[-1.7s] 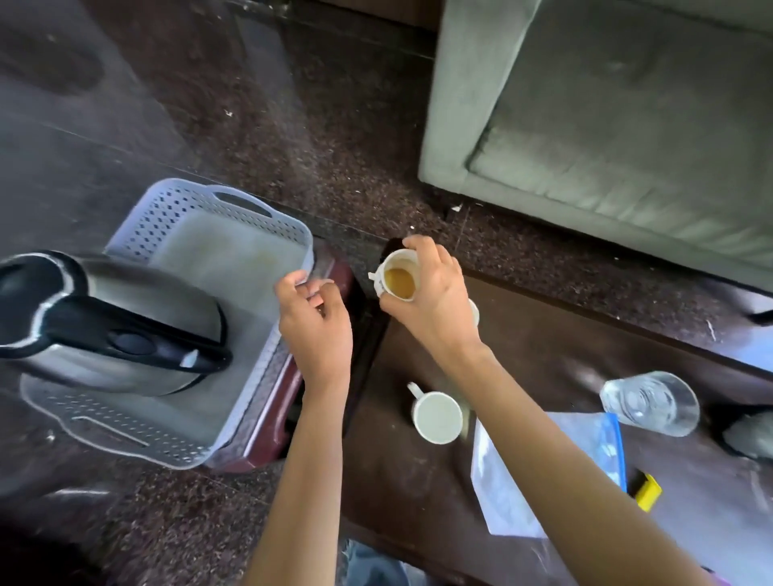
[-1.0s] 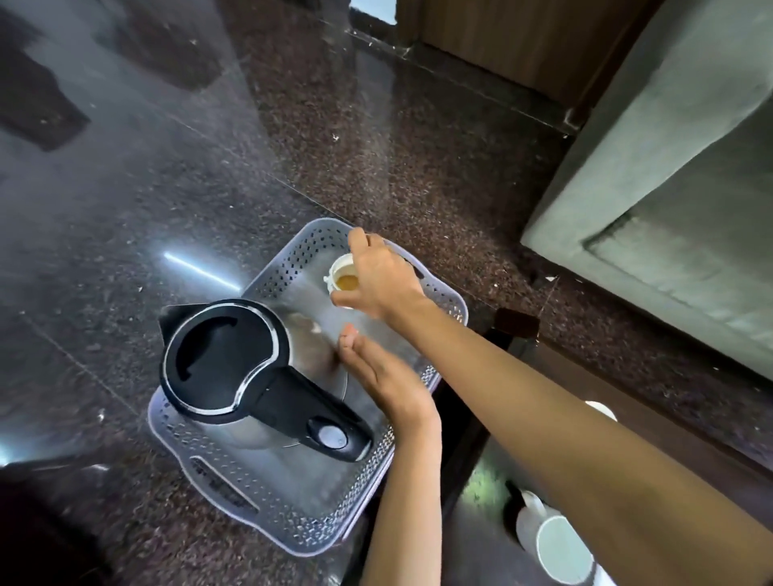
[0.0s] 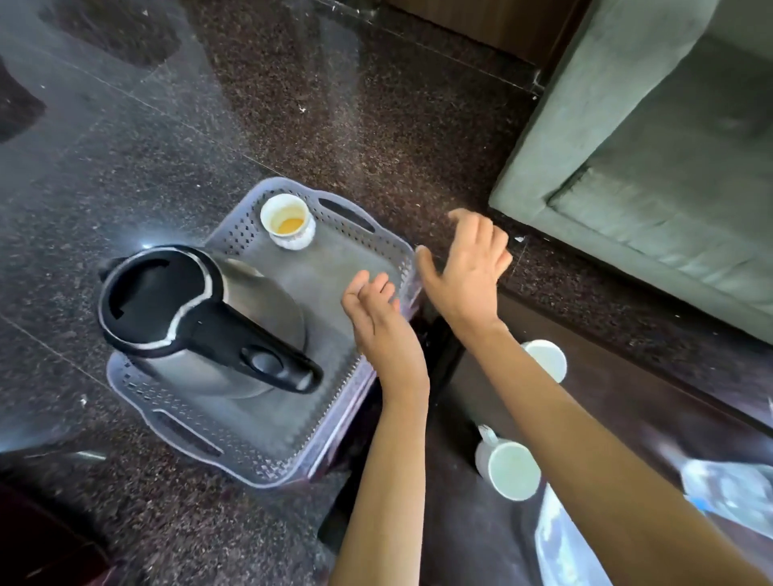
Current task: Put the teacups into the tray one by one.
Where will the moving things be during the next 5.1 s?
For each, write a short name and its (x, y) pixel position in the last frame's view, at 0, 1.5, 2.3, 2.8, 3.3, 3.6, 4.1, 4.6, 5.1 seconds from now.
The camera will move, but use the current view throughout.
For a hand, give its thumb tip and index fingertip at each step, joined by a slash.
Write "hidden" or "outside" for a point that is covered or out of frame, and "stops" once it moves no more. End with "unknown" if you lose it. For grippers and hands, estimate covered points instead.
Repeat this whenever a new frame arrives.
white patterned teacup: (543, 361) (379, 249) (325, 248) stops
white mug-shaped teacup: (508, 466) (508, 466) (508, 466) (508, 466) (509, 463) (503, 461) (493, 392) (365, 259) (370, 276)
left hand: (366, 287)/(372, 272) (338, 288)/(328, 285) (329, 292)/(338, 302) (404, 324)/(402, 312) (479, 439)/(480, 422) (476, 457)/(475, 440) (425, 390)/(427, 374) (355, 303)/(343, 296) (360, 299)/(335, 292)
right hand: (421, 249)/(451, 222) (385, 281)/(366, 220) (347, 243)/(306, 214) (454, 280)/(452, 233) (501, 508)/(522, 433) (497, 504)/(525, 444) (485, 434)/(507, 375) (396, 293)/(358, 234) (395, 264)/(334, 252)

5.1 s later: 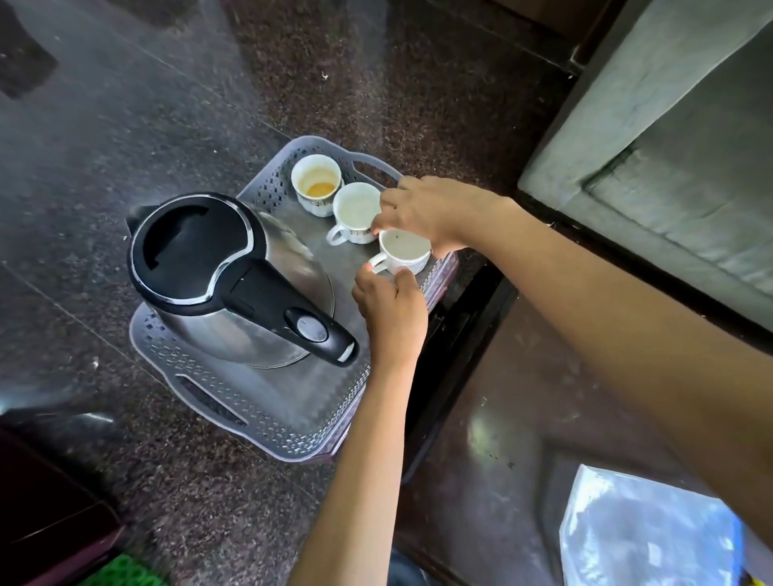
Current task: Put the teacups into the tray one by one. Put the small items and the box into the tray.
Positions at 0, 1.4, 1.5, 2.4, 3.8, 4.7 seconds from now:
yellow plastic clip: outside outside outside outside (377, 332) hidden
left hand: (397, 270)/(368, 263) (723, 573)/(705, 544) outside/(721, 572) (740, 575)/(716, 550) (422, 354)/(428, 347) (622, 411)/(619, 401)
right hand: (434, 236)/(369, 219) outside/(740, 571) outside outside (402, 295)/(384, 308) (712, 396)/(701, 383)

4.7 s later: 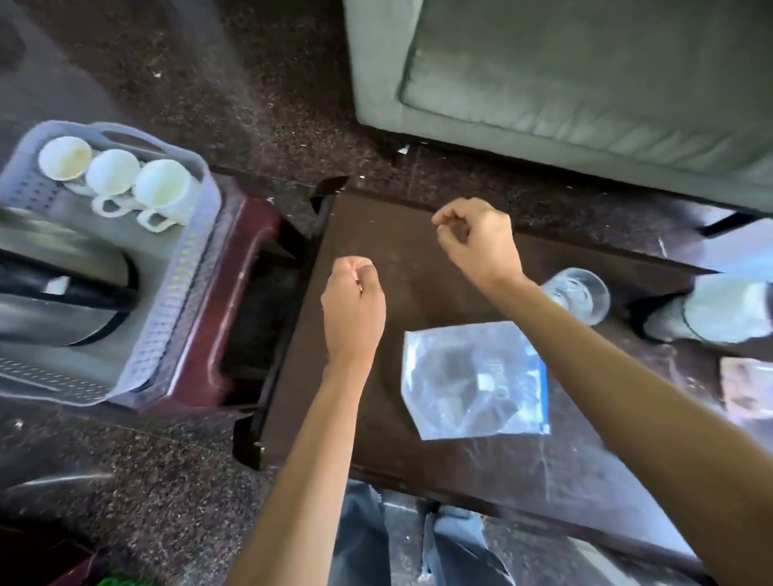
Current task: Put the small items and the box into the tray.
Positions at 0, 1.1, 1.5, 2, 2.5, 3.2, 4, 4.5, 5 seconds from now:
small purple bottle: hidden (635, 456) (634, 389) (417, 240) (147, 225) (158, 255) stops
steel electric kettle: (54, 278) (54, 278) (54, 278) (54, 278) (54, 278) (54, 278) outside outside outside
left hand: (361, 264)/(369, 260) (568, 367)/(559, 366) (509, 337)/(507, 336) (316, 287)/(321, 282) (202, 301)/(211, 296) (198, 305)/(209, 299) (193, 346)/(201, 334) (207, 357)/(212, 354) (249, 336)/(251, 321)
right hand: (448, 230)/(438, 223) (629, 462)/(636, 453) (631, 394)/(636, 387) (422, 238)/(417, 231) (153, 225)/(149, 213) (139, 228)/(138, 215) (48, 313)/(46, 288) (46, 329)/(52, 302) (105, 282)/(122, 244)

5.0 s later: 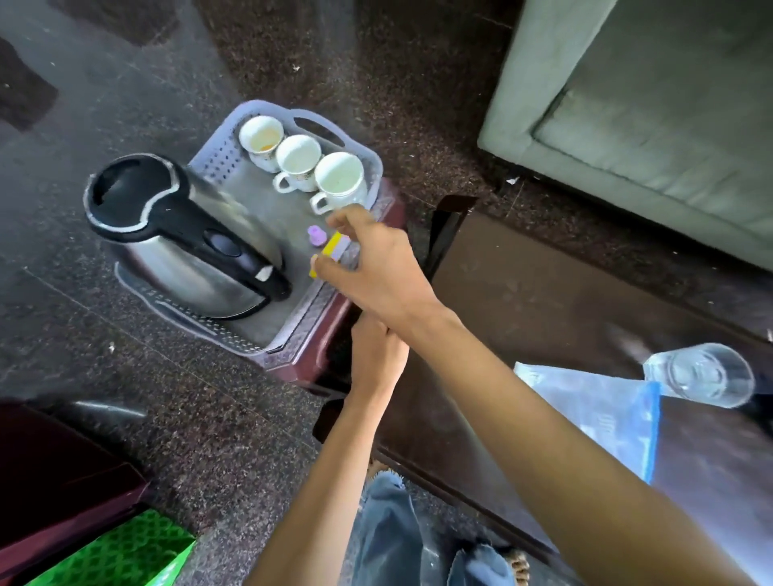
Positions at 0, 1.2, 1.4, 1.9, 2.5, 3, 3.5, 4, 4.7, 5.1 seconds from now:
small pink-lidded box: outside outside outside outside outside outside outside (719, 403) (276, 142) (224, 168)
left hand: (394, 330)/(392, 316) outside outside outside outside outside (768, 477)/(753, 452) (593, 335)/(590, 333) (335, 251)/(335, 246) (341, 264)/(340, 259)
right hand: (317, 255)/(331, 223) outside outside outside outside outside (766, 534)/outside (670, 424)/(727, 402) (280, 183)/(303, 136) (242, 193)/(245, 156)

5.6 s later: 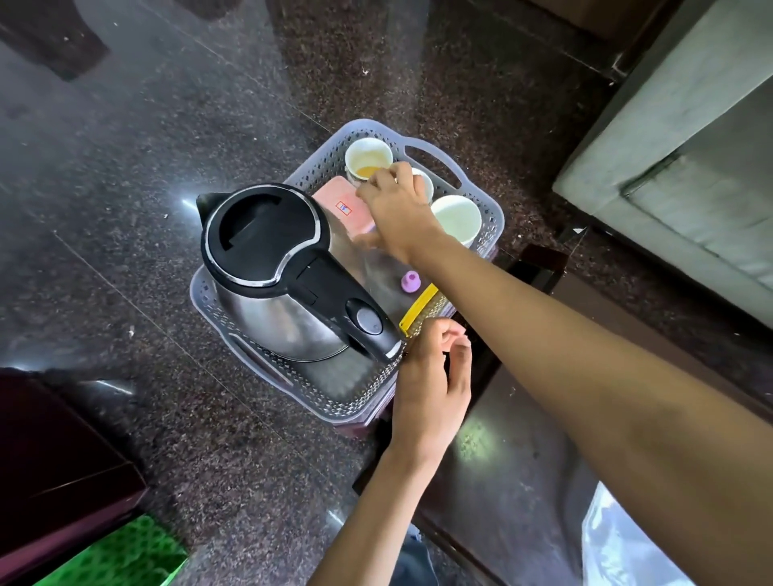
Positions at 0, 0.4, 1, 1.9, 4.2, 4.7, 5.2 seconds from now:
small pink-lidded box: (344, 208) (353, 224) stops
small pink-lidded box: outside outside outside outside (338, 197) stops
left hand: (460, 340)/(459, 334) (547, 366)/(553, 363) outside outside unknown
right hand: (354, 234)/(363, 190) (536, 253)/(540, 222) outside outside (379, 219)/(361, 199) (398, 203)/(366, 191) (419, 215)/(404, 188)

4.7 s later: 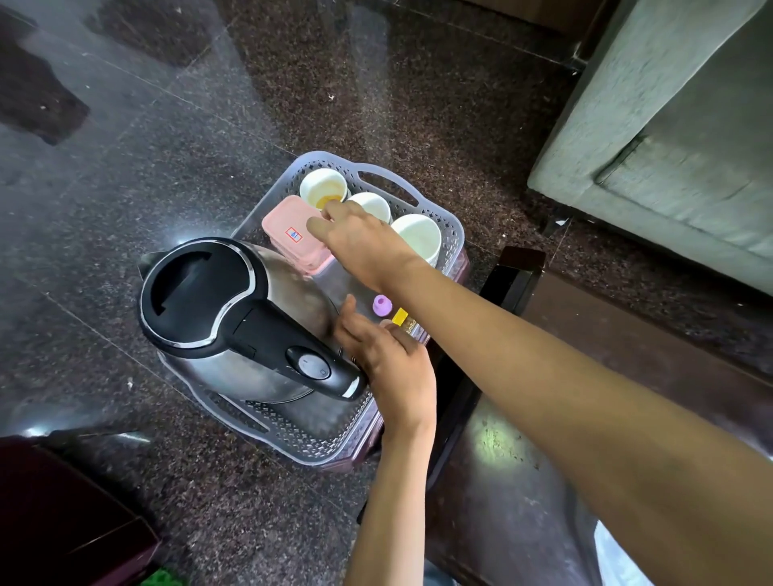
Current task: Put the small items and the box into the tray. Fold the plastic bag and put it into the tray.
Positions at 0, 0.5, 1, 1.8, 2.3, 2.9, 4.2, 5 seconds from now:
clear plastic bag with blue zipper: (616, 562) (616, 562) (616, 562) (667, 535) (652, 532) (719, 571) (714, 557) (693, 559)
right hand: (353, 231)/(320, 223) (374, 241)/(356, 216) (652, 439)/(655, 406) (664, 555)/(659, 508) (703, 552)/(720, 511) (742, 583)/(706, 535) (738, 520)/(760, 540) (745, 522)/(761, 534)

